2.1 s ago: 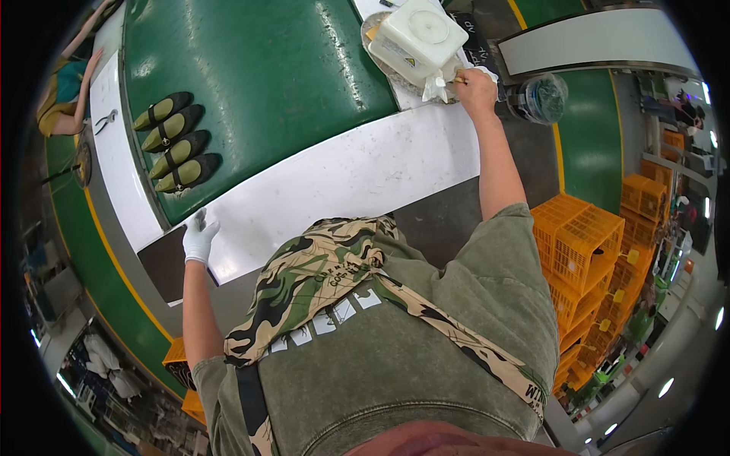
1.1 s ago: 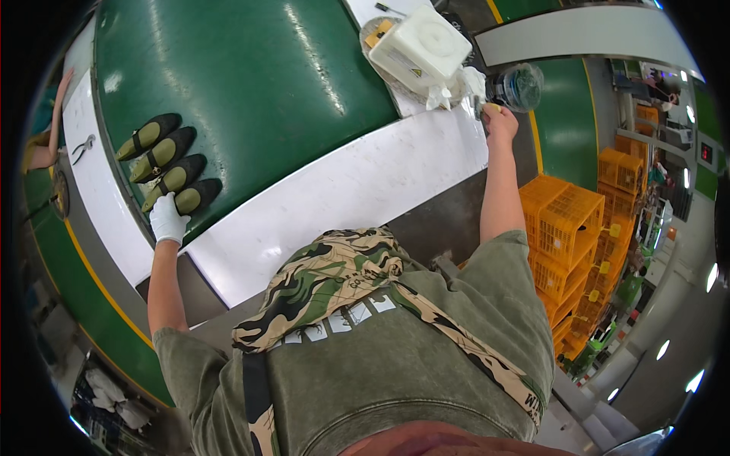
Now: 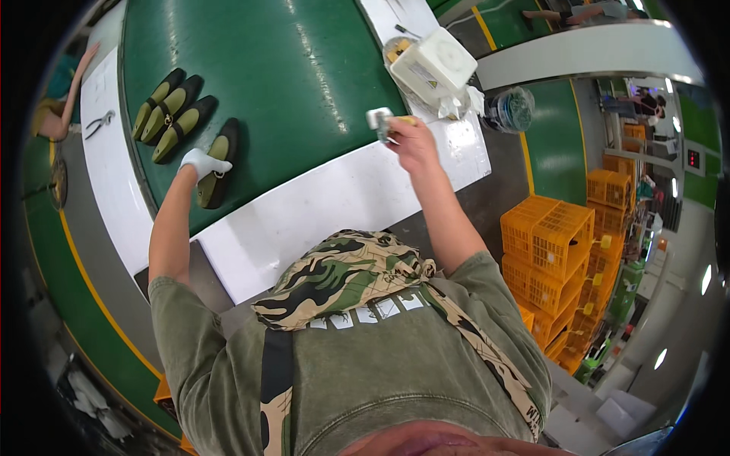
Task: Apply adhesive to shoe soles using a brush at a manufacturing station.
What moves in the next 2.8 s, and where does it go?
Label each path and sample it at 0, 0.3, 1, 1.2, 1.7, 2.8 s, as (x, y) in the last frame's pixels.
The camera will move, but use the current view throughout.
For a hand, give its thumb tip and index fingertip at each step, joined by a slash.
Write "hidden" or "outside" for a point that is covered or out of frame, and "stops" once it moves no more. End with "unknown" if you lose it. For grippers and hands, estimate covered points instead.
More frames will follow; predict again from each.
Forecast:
yellow-handled adhesive brush: (389, 122) (376, 121) (322, 124) (317, 144) (315, 238) (265, 366)
black shoe on green last: (218, 163) (225, 161) (302, 227) (321, 245) (309, 262) (314, 368)
left hand: (227, 170)/(213, 164) (205, 173)/(218, 147) (319, 207)/(299, 182) (334, 221)/(296, 198) (322, 238)/(284, 236) (303, 372)/(289, 340)
right hand: (392, 118)/(398, 119) (375, 118)/(381, 120) (324, 127)/(326, 112) (317, 147)/(319, 131) (316, 242)/(308, 220) (271, 365)/(261, 358)

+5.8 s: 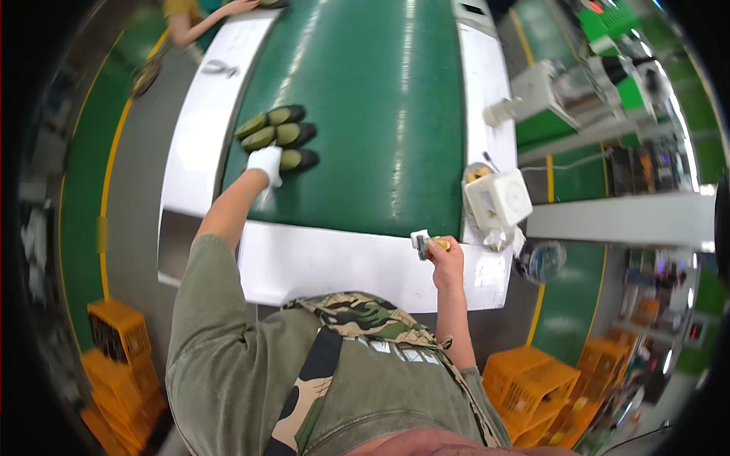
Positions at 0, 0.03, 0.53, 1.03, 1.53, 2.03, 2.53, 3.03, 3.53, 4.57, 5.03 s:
yellow-handled adhesive brush: (429, 243) (427, 245) (410, 229) (376, 196) (381, 231) (392, 240) (357, 242) (271, 316) (265, 383) (258, 348) (328, 283)
black shoe on green last: (287, 161) (287, 159) (272, 172) (292, 223) (345, 266) (360, 273) (352, 305) (303, 365) (248, 402) hidden hidden
left hand: (277, 183)/(278, 158) (277, 182)/(277, 159) (279, 176)/(273, 168) (321, 241)/(304, 207) (361, 269)/(355, 239) (376, 281)/(359, 251) (373, 320)/(354, 289) (309, 371)/(299, 331) (240, 396)/(241, 377) unknown
right hand: (431, 241)/(435, 242) (431, 241)/(436, 243) (414, 224)/(419, 228) (379, 191)/(387, 189) (380, 228)/(387, 223) (390, 240)/(396, 232) (355, 244)/(359, 230) (274, 319)/(279, 306) (271, 386)/(266, 375) (258, 350)/(255, 342) (326, 283)/(326, 275)

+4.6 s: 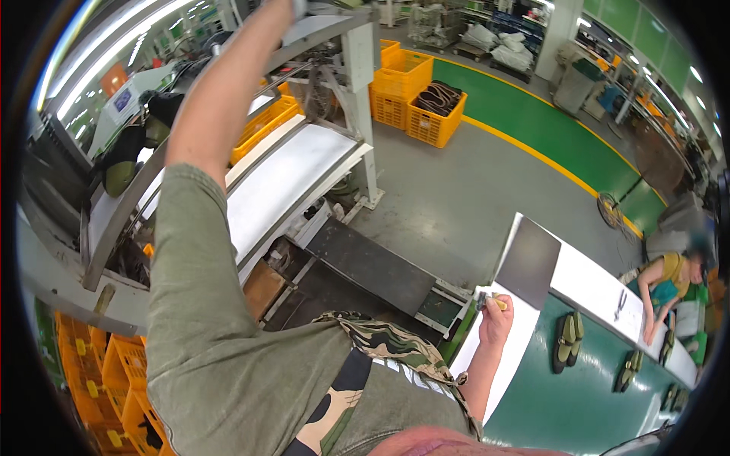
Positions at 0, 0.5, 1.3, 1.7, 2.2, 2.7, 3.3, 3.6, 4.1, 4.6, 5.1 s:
yellow-handled adhesive brush: (490, 300) (512, 376) outside (478, 447) (530, 421) (524, 419) (554, 425) (554, 427) (562, 436) (574, 411) (546, 346)
black shoe on green last: (563, 343) (563, 343) (563, 343) (559, 349) (562, 371) (549, 365) (564, 382) (552, 396) (540, 412) (526, 398) (509, 335)
left hand: outside (389, 20)/(383, 20) (547, 332)/(563, 329) (556, 334)/(568, 338) (567, 357)/(570, 360) (547, 363)/(551, 358) (548, 397)/(573, 393) (544, 406)/(566, 404) (520, 423)/(545, 414) (504, 411)/(519, 403) (520, 326)/(520, 338)
right hand: (490, 299)/(497, 300) (514, 374)/(517, 376) outside (481, 449)/(478, 452) (532, 423)/(530, 427) (525, 421)/(523, 426) (557, 425)/(553, 430) (555, 426)/(554, 431) (564, 436)/(563, 439) (575, 411)/(576, 415) (544, 349)/(553, 350)

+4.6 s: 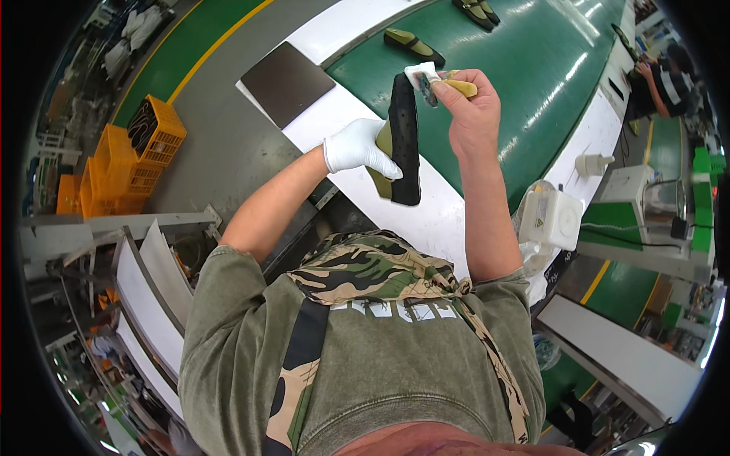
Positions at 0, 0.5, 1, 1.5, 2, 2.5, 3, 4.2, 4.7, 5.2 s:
yellow-handled adhesive brush: (439, 84) (316, 109) (233, 165) (205, 191) (197, 194) (247, 165) (394, 120) (471, 179) (475, 100) (452, 89)
black shoe on green last: (399, 141) (280, 154) (202, 180) (177, 210) (112, 302) (175, 368) hidden hidden hidden hidden
black shoe on green last: (414, 47) (414, 47) (414, 47) (414, 47) (414, 47) (414, 47) (414, 47) (394, 52) (397, 63) (404, 95)
left hand: (399, 176)/(404, 150) (278, 141)/(308, 135) (199, 167)/(222, 156) (177, 197)/(193, 184) (117, 296)/(120, 291) (168, 372)/(173, 367) (204, 141)/(195, 123) (397, 44)/(403, 52) (408, 91)/(413, 56) (420, 120)/(428, 81)
right hand: (438, 84)/(450, 83) (317, 113)/(326, 100) (235, 168)/(239, 153) (209, 193)/(206, 179) (198, 194)/(198, 183) (252, 164)/(253, 155) (387, 119)/(394, 117) (473, 174)/(475, 182) (477, 99)/(485, 103) (455, 85)/(463, 89)

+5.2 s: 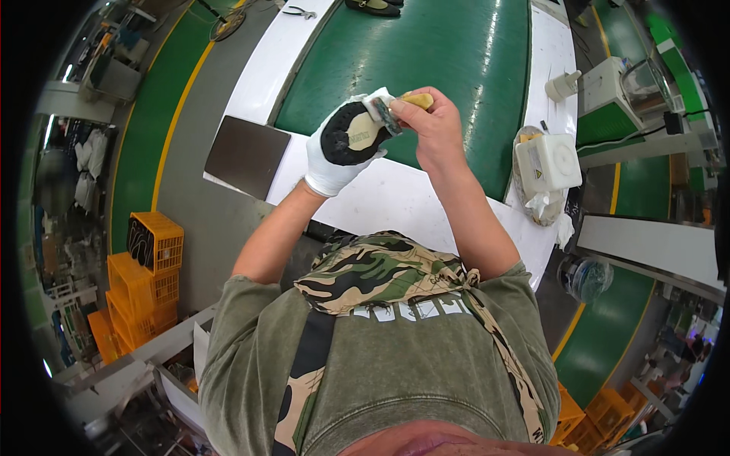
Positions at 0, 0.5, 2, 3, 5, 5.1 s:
yellow-handled adhesive brush: (396, 107) (407, 126) (277, 191) (293, 220) (477, 206) (473, 201)
black shoe on green last: (355, 131) (368, 149) (286, 236) (224, 286) hidden hidden
left hand: (382, 148)/(370, 108) (386, 166)/(368, 124) (274, 239)/(288, 209) (216, 289)/(215, 274) (368, 84)/(368, 61) (364, 64)/(366, 40)
right hand: (397, 103)/(406, 101) (405, 122)/(414, 120) (281, 193)/(286, 179) (301, 224)/(295, 211) (486, 203)/(487, 203) (480, 199)/(482, 200)

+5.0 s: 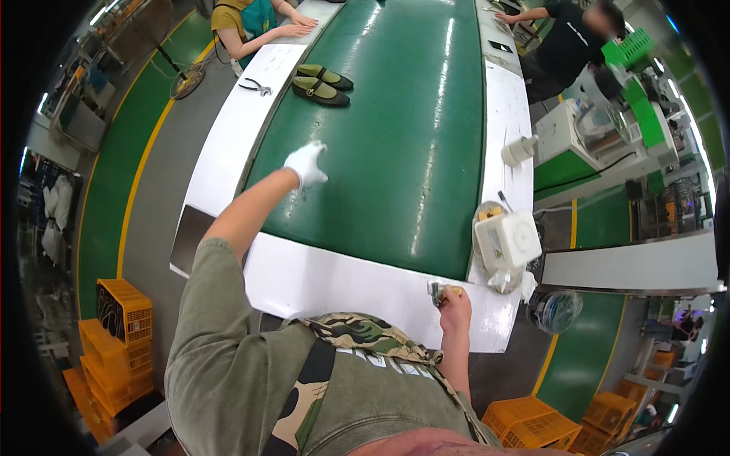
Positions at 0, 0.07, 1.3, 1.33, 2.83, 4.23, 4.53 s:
yellow-handled adhesive brush: (443, 293) (438, 290) (436, 287) (438, 287) (521, 303) (515, 288) (515, 294)
black shoe on green last: (321, 92) (321, 92) (326, 112) (327, 113) (349, 201) (355, 200) (369, 206)
black shoe on green last: (325, 78) (325, 78) (326, 79) (328, 80) (361, 176) (358, 197) (358, 197)
left hand: (328, 182)/(326, 155) (323, 158)/(325, 130) (307, 116)/(316, 99) (306, 116)/(316, 100) (328, 210)/(338, 187) (359, 202)/(357, 200) (361, 192)/(373, 195)
right hand: (451, 290)/(452, 289) (445, 287)/(446, 287) (438, 282)/(440, 286) (440, 284)/(443, 288) (516, 305)/(519, 307) (515, 289)/(518, 291) (515, 295)/(517, 298)

